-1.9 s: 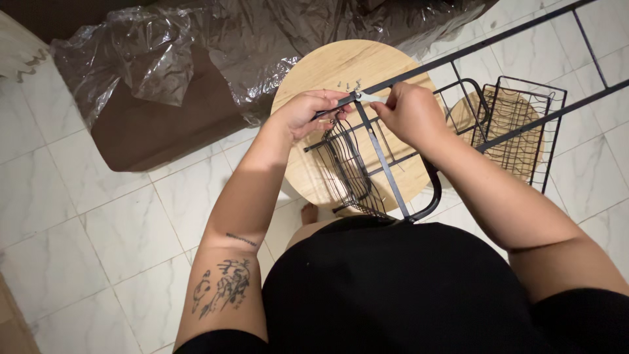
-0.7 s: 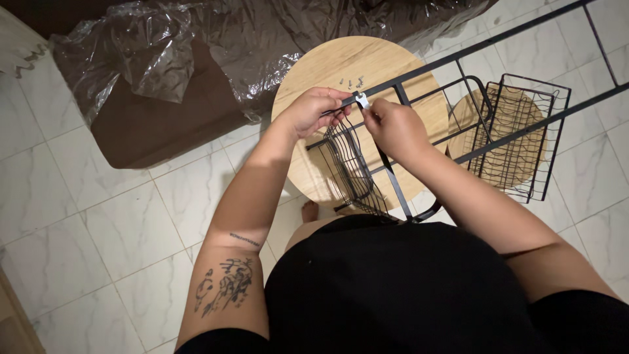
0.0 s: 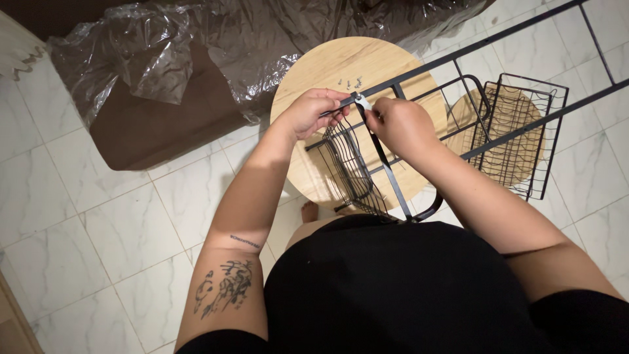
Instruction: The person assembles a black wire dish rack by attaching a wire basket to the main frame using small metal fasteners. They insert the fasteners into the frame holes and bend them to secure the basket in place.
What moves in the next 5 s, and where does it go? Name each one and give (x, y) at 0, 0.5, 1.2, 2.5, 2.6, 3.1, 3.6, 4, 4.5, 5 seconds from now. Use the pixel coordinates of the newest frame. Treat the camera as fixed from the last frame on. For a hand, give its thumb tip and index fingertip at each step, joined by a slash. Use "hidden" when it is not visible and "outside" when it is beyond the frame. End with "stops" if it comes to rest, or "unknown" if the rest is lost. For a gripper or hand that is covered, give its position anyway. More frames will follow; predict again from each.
black metal dish rack frame with attached basket: (442, 124) (443, 124) (442, 123) (438, 123) (438, 124) (438, 119) (415, 133) stops
small flat silver wrench: (363, 102) (362, 102) (358, 105) (352, 105) (351, 104) stops
right hand: (366, 114)/(379, 119) (363, 112)/(376, 121) (361, 130)/(365, 121) (339, 130)/(339, 121) (339, 129)/(338, 124) (341, 140)/(332, 127) (350, 135)/(339, 126) (343, 123)/(336, 118) (331, 103)/(331, 98) (329, 93)/(336, 89)

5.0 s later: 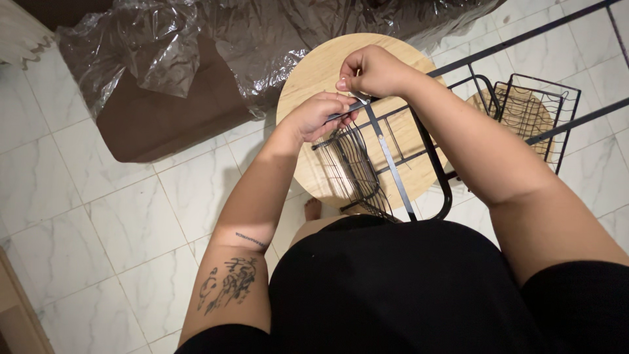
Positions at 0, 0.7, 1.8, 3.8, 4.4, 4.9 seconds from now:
black metal dish rack frame with attached basket: (423, 131) (424, 132) (408, 147) hidden (417, 113) (425, 110)
left hand: (344, 107)/(357, 104) (344, 106)/(359, 102) (329, 106)/(343, 103) (267, 154)/(270, 149) (290, 173)/(293, 163) (414, 141)/(420, 91)
right hand: (338, 88)/(346, 84) (359, 68)/(368, 74) (589, 133)/(559, 121) unknown

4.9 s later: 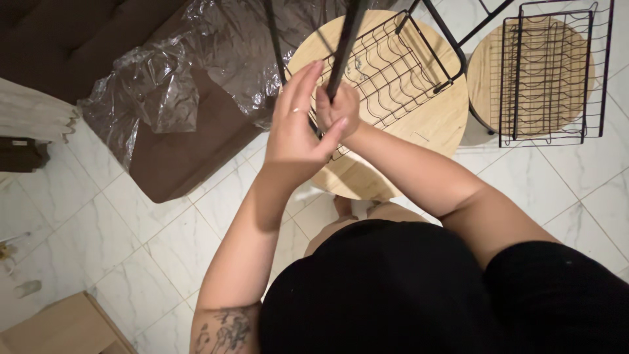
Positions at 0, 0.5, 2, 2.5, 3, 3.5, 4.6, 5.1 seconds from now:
black metal dish rack frame with attached basket: (374, 69) (367, 78) (329, 89) (319, 100) (322, 111) (325, 112) (298, 100) (298, 100)
large black wavy wire basket: (552, 74) (552, 74) (552, 74) (552, 74) (552, 74) (552, 74) (536, 94) (531, 96)
left hand: (338, 121)/(316, 71) (306, 122)/(306, 100) (148, 162)/(149, 130) (126, 146)/(152, 140) (127, 145)/(153, 138) (166, 136)/(127, 136) (374, 194)/(384, 180) (402, 194)/(407, 187)
right hand: (316, 88)/(321, 92) (300, 124)/(304, 115) outside outside unknown

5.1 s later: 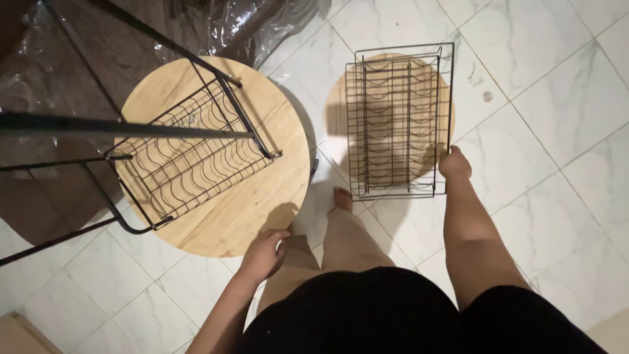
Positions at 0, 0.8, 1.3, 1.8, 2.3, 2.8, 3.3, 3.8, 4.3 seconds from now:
small flat silver wrench: (279, 245) hidden hidden hidden hidden (287, 214) (256, 282) hidden hidden
large black wavy wire basket: (403, 120) (405, 107) (403, 125) (405, 109) (387, 102) (303, 168) (173, 269) outside outside
left hand: (282, 243)/(288, 234) (312, 225)/(317, 219) (360, 168)/(358, 163) (351, 164)/(348, 160) (330, 176)/(326, 173) (296, 233)/(296, 224) (254, 281)/(249, 266) (188, 272)/(192, 243) (165, 226)/(160, 204)
right hand: (443, 148)/(452, 146) (449, 143)/(444, 147) (446, 160)/(438, 165) (450, 155)/(441, 160) (459, 151)/(446, 155) (438, 159)/(425, 163) (382, 191)/(377, 196) (216, 128)/(226, 126) (67, 68)/(86, 54)

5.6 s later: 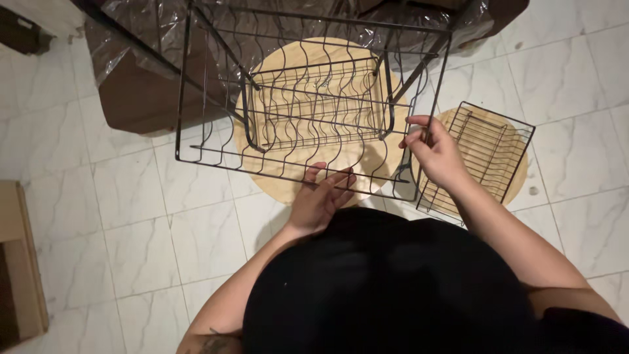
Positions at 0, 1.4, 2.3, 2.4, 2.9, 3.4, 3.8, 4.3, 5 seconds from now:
large black wavy wire basket: (310, 98) (347, 44) (368, 79) (370, 81) (360, 87) (323, 87) stops
left hand: (331, 181)/(326, 167) (312, 144)/(314, 113) (272, 148)/(276, 138) (277, 149)/(284, 137) (297, 140)/(302, 129) (293, 147)/(292, 131) (288, 145)/(290, 127) stops
right hand: (411, 140)/(410, 123) (486, 56)/(476, 49) (475, 89)/(467, 78) (475, 92)/(468, 81) (460, 91)/(453, 80) (426, 96)/(421, 105) (421, 119)/(420, 121) (420, 127)/(415, 129) (419, 133)/(415, 130)

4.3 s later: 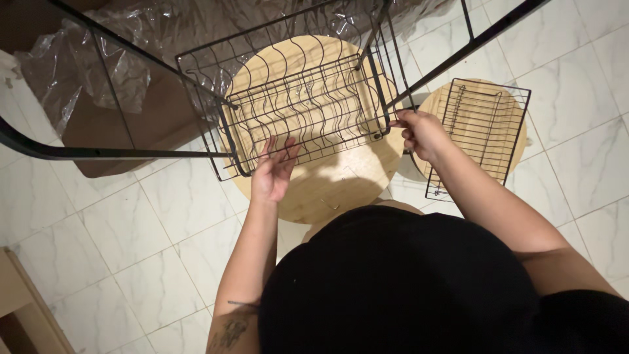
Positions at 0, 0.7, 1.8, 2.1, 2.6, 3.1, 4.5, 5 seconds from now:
left hand: (276, 156)/(274, 136) (276, 154)/(273, 134) (284, 160)/(277, 141) (284, 162)/(280, 143) (300, 177)/(292, 157) (325, 155)/(318, 144) (328, 153)/(320, 146) (322, 152)/(312, 146)
right hand: (403, 114)/(397, 116) (402, 119)/(397, 117) (404, 124)/(397, 119) (404, 124)/(399, 119) (403, 128)/(398, 122) (402, 130)/(394, 123) (344, 161)/(344, 156) (328, 138)/(326, 147)

